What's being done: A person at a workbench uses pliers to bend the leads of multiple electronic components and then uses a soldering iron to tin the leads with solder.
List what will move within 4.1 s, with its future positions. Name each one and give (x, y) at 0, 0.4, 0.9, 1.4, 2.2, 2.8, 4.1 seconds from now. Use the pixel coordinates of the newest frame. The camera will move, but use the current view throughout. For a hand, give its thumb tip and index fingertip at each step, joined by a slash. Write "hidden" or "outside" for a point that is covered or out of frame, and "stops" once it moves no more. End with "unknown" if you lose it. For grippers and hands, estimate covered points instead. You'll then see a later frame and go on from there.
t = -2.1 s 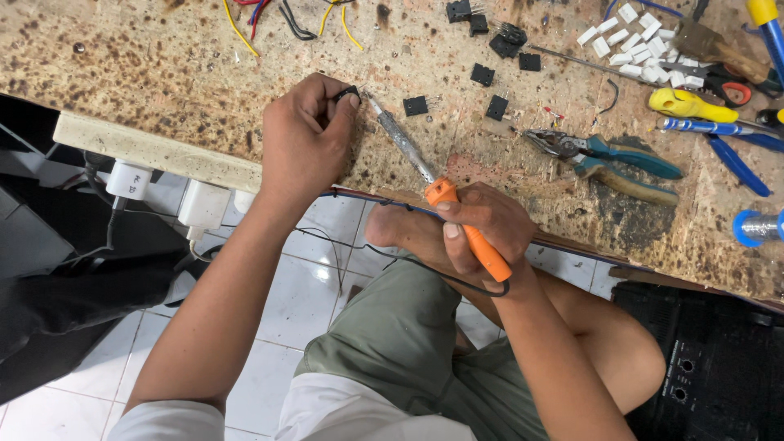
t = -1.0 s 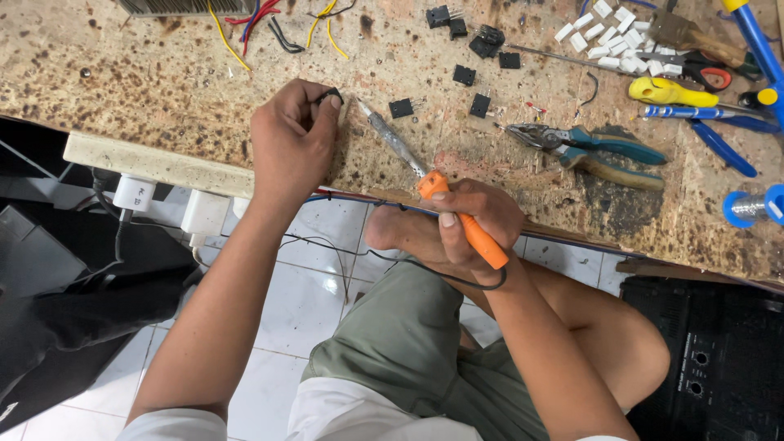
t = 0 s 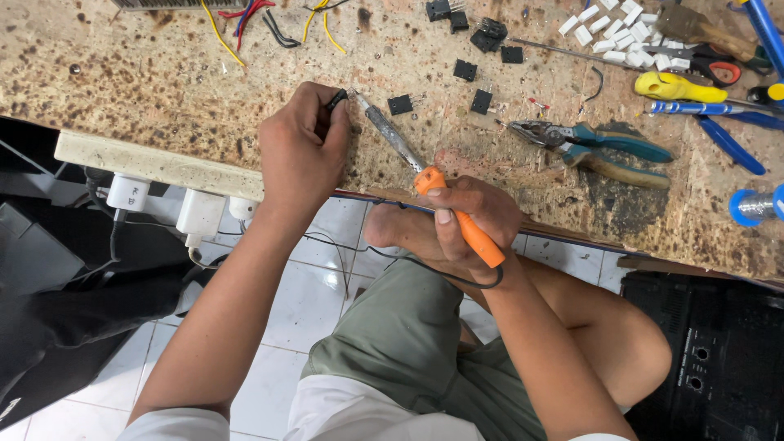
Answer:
orange-handled soldering iron: (431, 184) (431, 183) (436, 183) (454, 171) (444, 178) stops
right hand: (433, 217)/(443, 189) (407, 222)/(453, 180) (379, 224)/(462, 185) (473, 193)/(466, 185) (461, 200)/(452, 190) (456, 198)/(446, 189) (461, 196)/(452, 189)

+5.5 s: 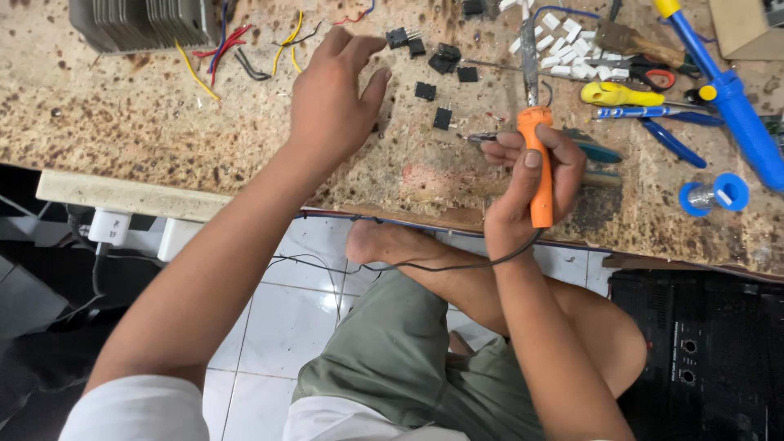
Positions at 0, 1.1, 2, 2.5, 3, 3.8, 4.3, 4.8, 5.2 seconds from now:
orange-handled soldering iron: (534, 123) (565, 132) (552, 130) (509, 131) (496, 136) (491, 129) stops
black three-lead transistor: (425, 91) (425, 91) (450, 91) (452, 145) (448, 160) (447, 162) (456, 166) (460, 172) (460, 173)
black three-lead transistor: (416, 47) (436, 39) (413, 40) stops
left hand: (385, 71)/(381, 44) (431, 37)/(419, 50) (449, 96)/(454, 65) (442, 152)/(438, 140) (446, 173)/(450, 165) (450, 175)/(451, 176) (455, 167)/(452, 182) (464, 176)/(462, 184) (466, 178)/(450, 189)
right hand: (534, 155)/(541, 137) (559, 163)/(562, 143) (533, 172)/(528, 144) (466, 162)/(497, 153) (463, 167)/(488, 160) (469, 164)/(492, 148) (495, 154)/(500, 147) (481, 154)/(499, 147) (478, 158)/(501, 148)

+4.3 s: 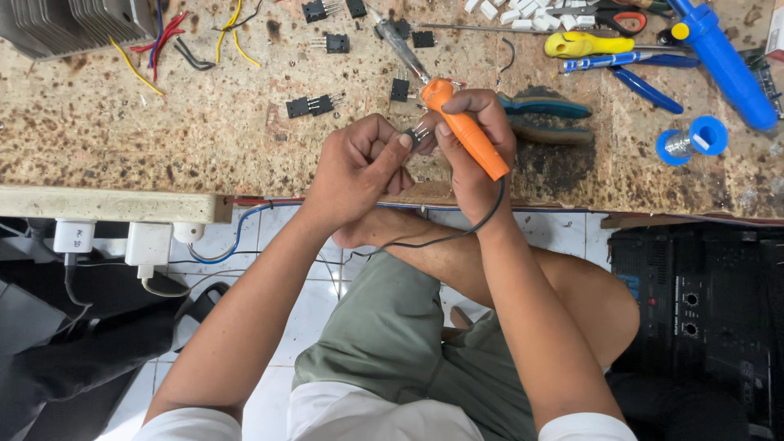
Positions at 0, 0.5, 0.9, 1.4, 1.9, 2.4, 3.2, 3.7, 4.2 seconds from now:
orange-handled soldering iron: (439, 96) (442, 95) (440, 95) (449, 94) (454, 92) (452, 143) (435, 146) stops
black three-lead transistor: (412, 137) (417, 144) (415, 144) (415, 138) (410, 135) (296, 100) (302, 96) stops
left hand: (408, 139)/(408, 155) (419, 147)/(418, 156) (420, 149)/(406, 162) (416, 141)/(410, 156) (406, 138)/(412, 148) (286, 99)/(298, 114) (297, 95)/(294, 125) stops
right hand: (447, 121)/(453, 112) (435, 122)/(453, 113) (430, 126)/(454, 114) (446, 120)/(463, 113) (441, 123)/(463, 113) (489, 162)/(472, 158) (468, 165)/(454, 159) stops

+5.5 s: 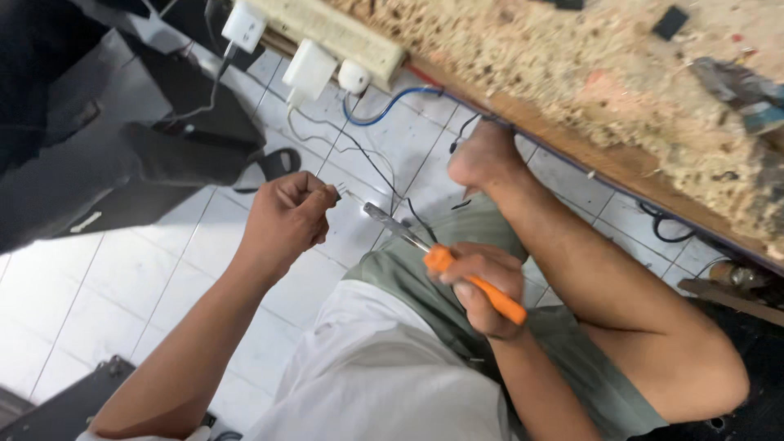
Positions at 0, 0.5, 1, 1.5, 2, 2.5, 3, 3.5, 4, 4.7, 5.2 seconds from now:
orange-handled soldering iron: (439, 258) (422, 271) (420, 274) (426, 279) (429, 284) (427, 283) (432, 280) (432, 279) (431, 275) (431, 274) (445, 277)
black three-lead transistor: (333, 192) (328, 210) (338, 213) (342, 213) (343, 213) (343, 213) (343, 212) (344, 212) (345, 211) (348, 214) (349, 204)
left hand: (331, 190)/(333, 207) (325, 208)/(329, 221) (337, 216)/(336, 227) (339, 218)/(340, 225) (342, 222)/(339, 228) (340, 220)/(337, 226) (340, 215)/(337, 226) (341, 216)/(340, 224) (341, 217)/(340, 226) (347, 220)/(345, 226) (341, 208)/(341, 209)
right hand: (456, 289)/(438, 283) (438, 291)/(421, 289) (439, 295)/(422, 294) (442, 302)/(426, 300) (441, 307)/(421, 304) (437, 307)/(420, 302) (450, 300)/(430, 299) (450, 300)/(432, 299) (445, 298)/(430, 295) (448, 293)/(433, 292) (463, 300)/(446, 298)

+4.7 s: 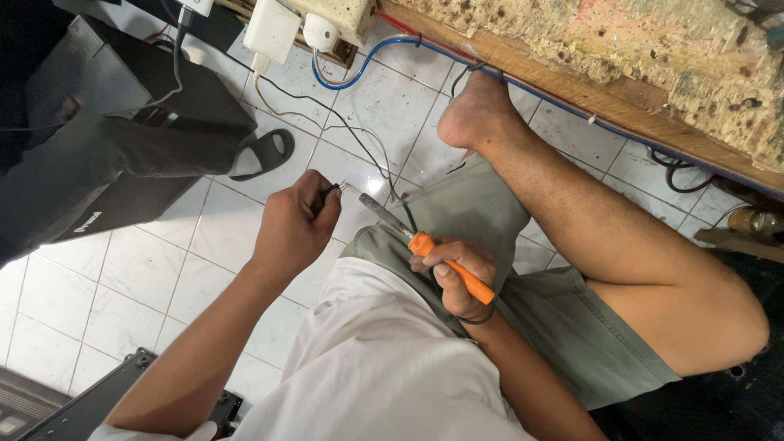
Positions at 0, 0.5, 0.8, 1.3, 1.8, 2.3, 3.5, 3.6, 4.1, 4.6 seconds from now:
left hand: (331, 196)/(331, 203) (322, 183)/(322, 184) (326, 187)/(331, 184) (341, 184)/(342, 193) (341, 188)/(337, 195) stops
right hand: (440, 263)/(426, 263) (456, 269)/(439, 268) (450, 270)/(435, 270) (449, 271)/(436, 270) (448, 267)/(434, 269) (446, 267)/(432, 266) stops

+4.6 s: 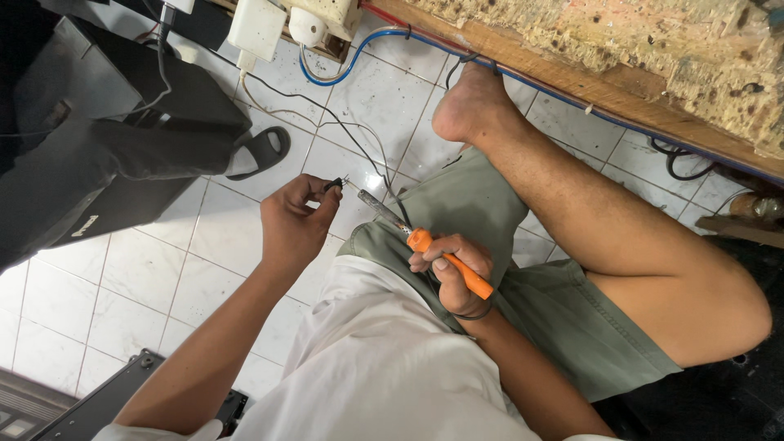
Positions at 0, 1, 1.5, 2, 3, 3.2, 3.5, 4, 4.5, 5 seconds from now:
orange-handled soldering iron: (419, 241) (435, 243) (496, 265) (566, 269) (640, 282) (729, 267) (699, 272) (664, 283) (675, 285) (652, 277)
black three-lead transistor: (334, 185) (335, 185) (365, 22) outside outside stops
black three-lead transistor: hidden hidden hidden outside outside (696, 180) (606, 261) (574, 276) (586, 276) (567, 275)
left hand: (336, 191)/(332, 198) (335, 184)/(340, 195) (349, 30)/(348, 1) outside outside (694, 180)/(736, 151) (609, 278)/(630, 253) (583, 264)/(565, 281) (592, 276)/(586, 280) (576, 264)/(555, 284)
right hand: (440, 257)/(427, 261) (456, 268)/(441, 266) (495, 308)/(495, 290) (550, 310)/(554, 292) (613, 333)/(625, 312) (648, 307)/(697, 293) (612, 286)/(669, 316) (585, 302)/(649, 329) (595, 295)/(658, 319) (579, 295)/(632, 314)

